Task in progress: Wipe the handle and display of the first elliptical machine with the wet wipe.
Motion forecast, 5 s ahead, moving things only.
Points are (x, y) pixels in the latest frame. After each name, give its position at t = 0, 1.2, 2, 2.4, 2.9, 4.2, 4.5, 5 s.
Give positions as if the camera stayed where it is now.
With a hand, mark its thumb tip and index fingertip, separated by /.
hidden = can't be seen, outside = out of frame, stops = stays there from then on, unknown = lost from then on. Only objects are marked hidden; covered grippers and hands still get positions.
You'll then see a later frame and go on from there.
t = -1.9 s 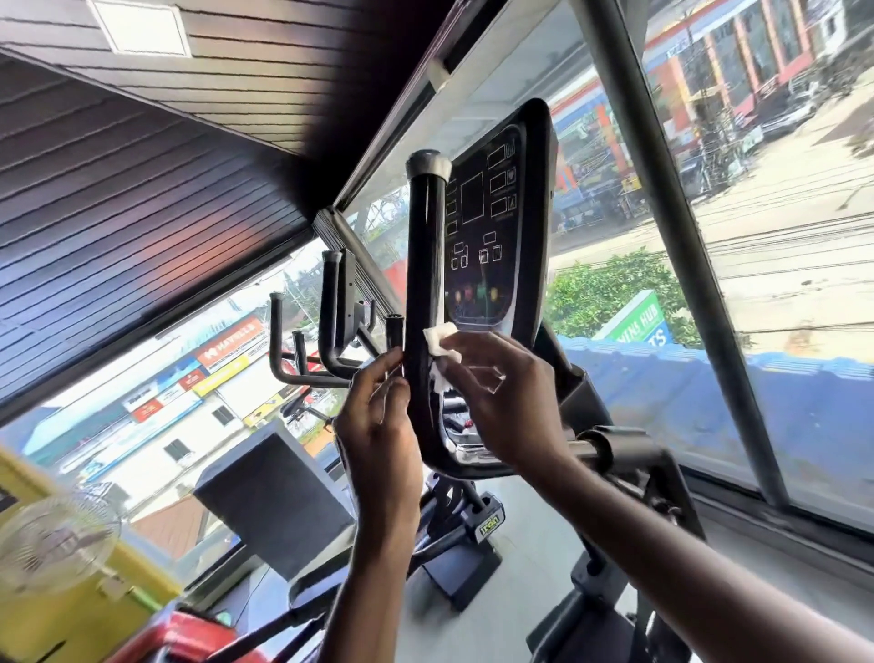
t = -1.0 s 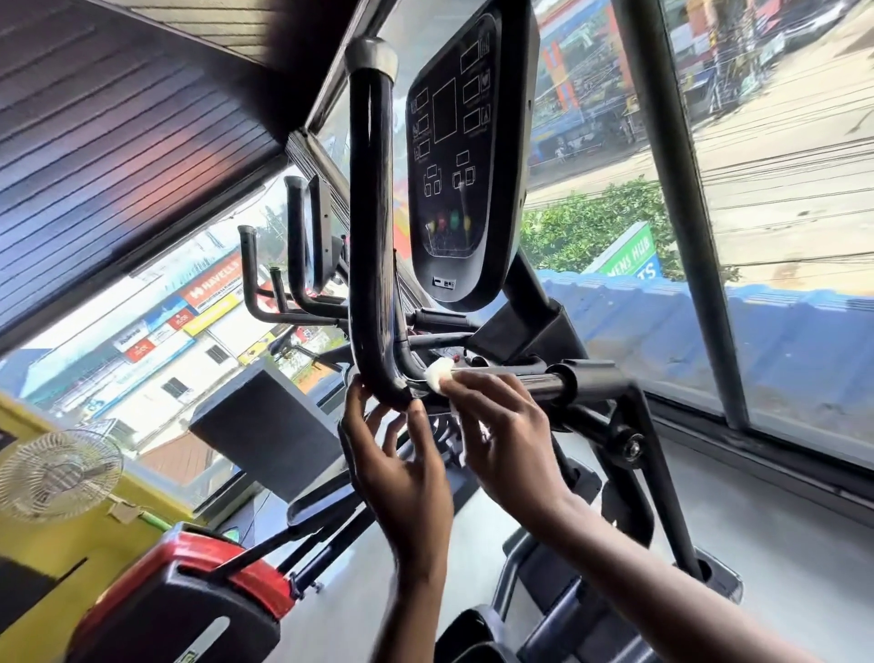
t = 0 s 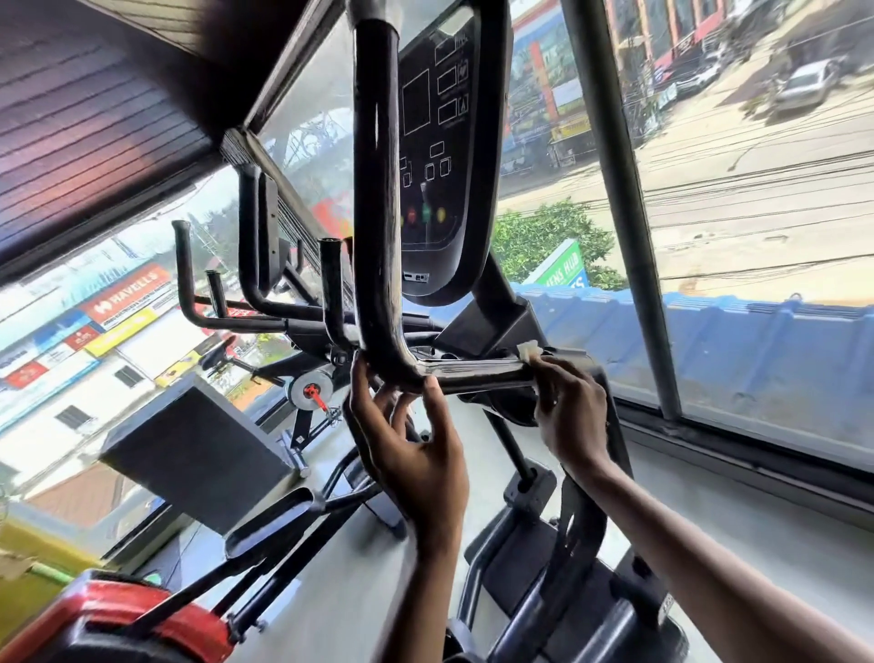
white wet wipe: (530, 354) (472, 348) (465, 463) (439, 505) (433, 533) (438, 530) (439, 533) (438, 526)
left hand: (429, 379)/(363, 354) (422, 391)/(362, 355) (451, 448)/(452, 442) (434, 488)/(440, 488) (426, 511)/(429, 510) (430, 515)/(436, 485) (441, 535)/(435, 514) (426, 514)/(427, 480)
right hand: (540, 378)/(531, 356) (491, 370)/(477, 354) (473, 478)/(464, 456) (440, 502)/(439, 496) (438, 524)/(439, 498) (454, 527)/(448, 543) (453, 524)/(458, 531) (453, 529)/(456, 526)

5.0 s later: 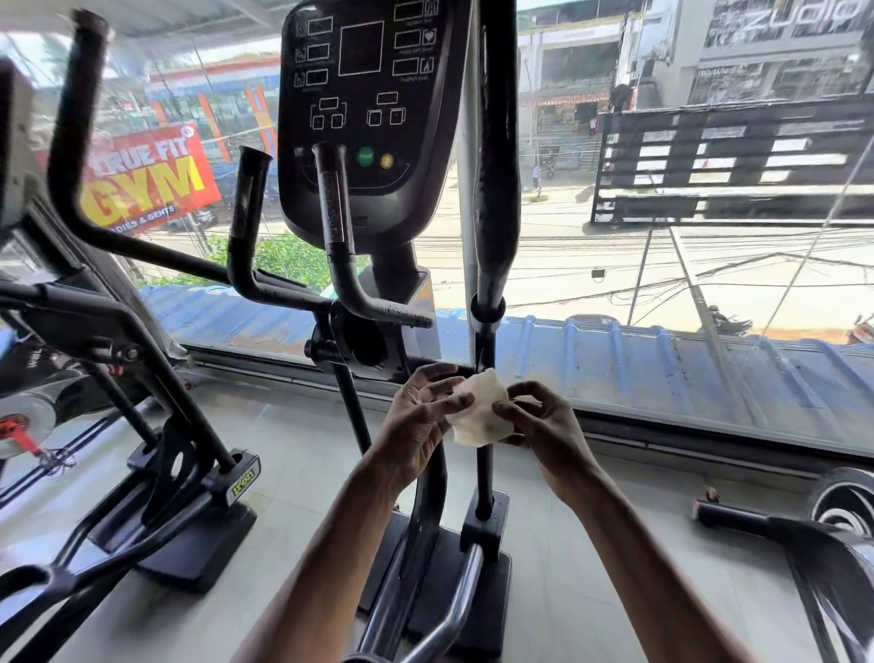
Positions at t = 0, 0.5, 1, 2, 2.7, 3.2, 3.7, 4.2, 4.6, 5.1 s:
white wet wipe: (481, 409) (476, 411) (483, 414) (449, 294) (468, 286) (467, 290) (464, 288) (462, 283) (464, 276) (467, 295)
left hand: (469, 400)/(460, 373) (478, 421)/(472, 375) (484, 420)/(481, 395) (438, 297)/(450, 304) (467, 308)/(467, 280) (471, 312)/(467, 286) (466, 312)/(463, 283) (458, 301)/(462, 277) (458, 299)/(467, 274) (472, 312)/(471, 291)
right hand: (495, 408)/(502, 402) (489, 422)/(487, 390) (494, 407)/(495, 391) (480, 280)/(531, 243) (478, 266)/(516, 225) (477, 267)/(516, 225) (479, 267)/(520, 224) (479, 267)/(518, 223) (490, 262)/(507, 223) (510, 265)/(506, 226)

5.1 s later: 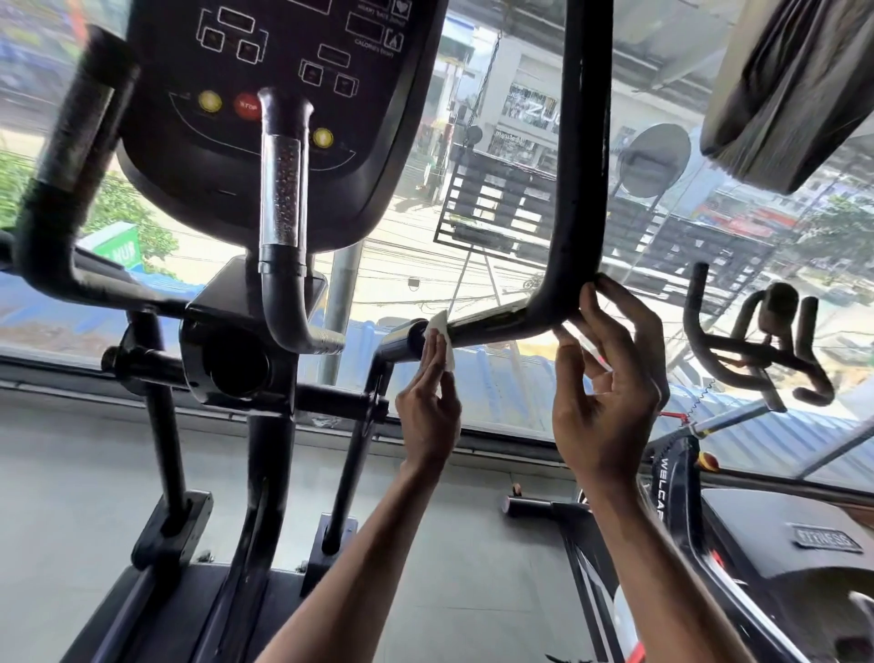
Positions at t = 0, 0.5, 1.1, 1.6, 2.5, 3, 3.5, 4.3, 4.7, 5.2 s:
white wet wipe: (440, 338) (531, 309) (536, 298) (541, 311) (543, 240) (555, 209) (553, 70) outside outside (552, 16)
left hand: (446, 359)/(443, 333) (520, 341)/(525, 307) (507, 337)/(526, 300) (492, 337)/(492, 304) (537, 316)/(525, 287) (564, 267)/(545, 235) (571, 221)/(563, 192) (588, 137)/(571, 102) (588, 142)/(575, 101) (596, 177)/(577, 139)
right hand: (575, 339)/(580, 295) (583, 335)/(584, 291) (567, 336)/(576, 282) (582, 300)/(572, 302) (553, 221)/(558, 227) (565, 188)/(562, 185) (549, 72)/(563, 61) outside outside (551, 28)/(554, 15)

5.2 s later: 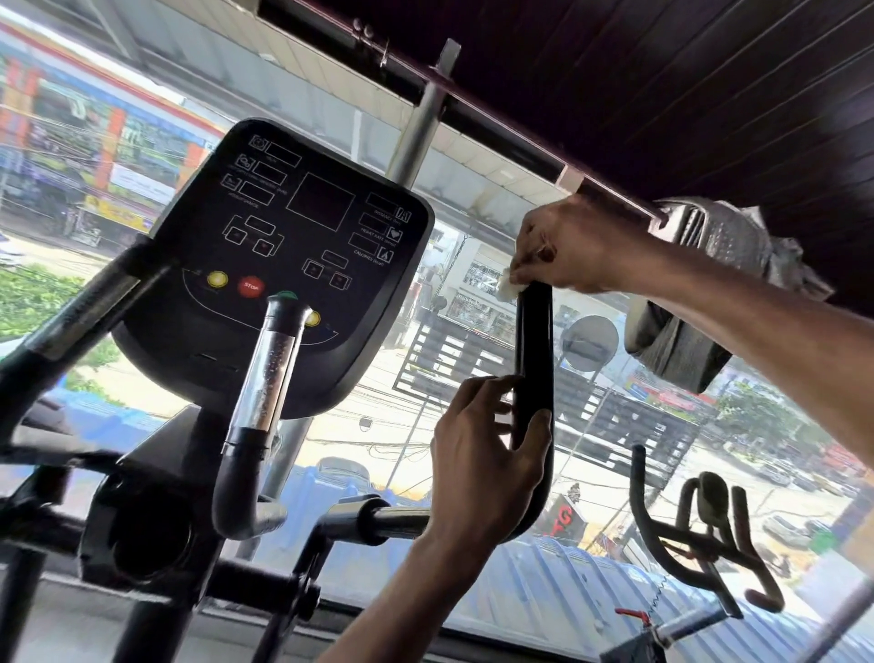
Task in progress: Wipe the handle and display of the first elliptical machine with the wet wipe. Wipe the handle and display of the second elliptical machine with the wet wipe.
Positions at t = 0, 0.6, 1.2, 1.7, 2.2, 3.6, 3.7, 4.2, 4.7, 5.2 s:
white wet wipe: (509, 284) (509, 266) (514, 277) (515, 413) (539, 482) hidden hidden hidden hidden hidden
left hand: (545, 412)/(529, 378) (547, 416)/(532, 380) (538, 456)/(514, 427) (528, 494)/(514, 476) (489, 556)/(493, 530) unknown
right hand: (509, 292)/(511, 283) (508, 269)/(514, 259) (512, 279)/(518, 267) (524, 410)/(527, 412) (557, 503)/(556, 489) unknown

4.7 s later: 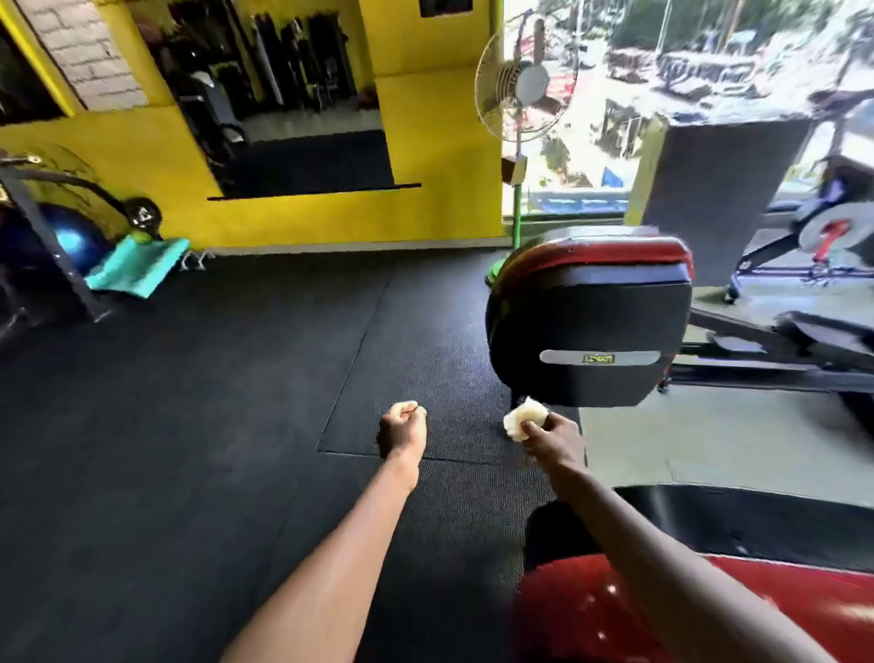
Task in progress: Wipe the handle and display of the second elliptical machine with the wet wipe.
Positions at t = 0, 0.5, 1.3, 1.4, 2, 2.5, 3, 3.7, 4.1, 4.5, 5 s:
white wet wipe: (524, 420) (639, 329) (872, 250) outside outside outside outside hidden hidden hidden hidden
left hand: (425, 413)/(426, 410) (564, 273)/(563, 271) (837, 203)/(840, 212) outside outside outside outside unknown
right hand: (518, 425)/(520, 429) (643, 324)/(645, 331) outside outside outside outside unknown

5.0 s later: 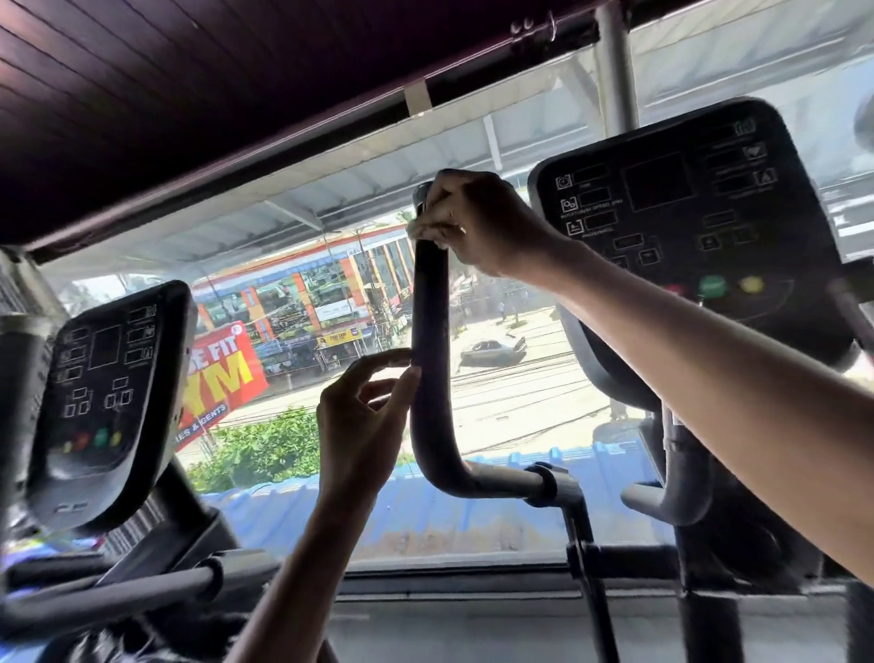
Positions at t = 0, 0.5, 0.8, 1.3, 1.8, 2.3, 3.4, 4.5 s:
white wet wipe: (418, 228) (420, 203) (419, 292) (415, 258) (408, 312) (409, 378) (403, 432) (463, 491)
left hand: (411, 372)/(417, 359) (416, 373)/(421, 355) (416, 394)/(417, 370) (415, 394)/(418, 369) (414, 406)/(414, 382) (418, 441)/(416, 418) (382, 439)/(413, 444) (416, 455)/(424, 445)
right hand: (423, 239)/(409, 228) (421, 220)/(414, 209) (422, 295)/(410, 283) (419, 255)/(413, 240) (417, 312)/(402, 308) (415, 368)/(398, 365) (413, 444)/(405, 444) (467, 509)/(463, 498)

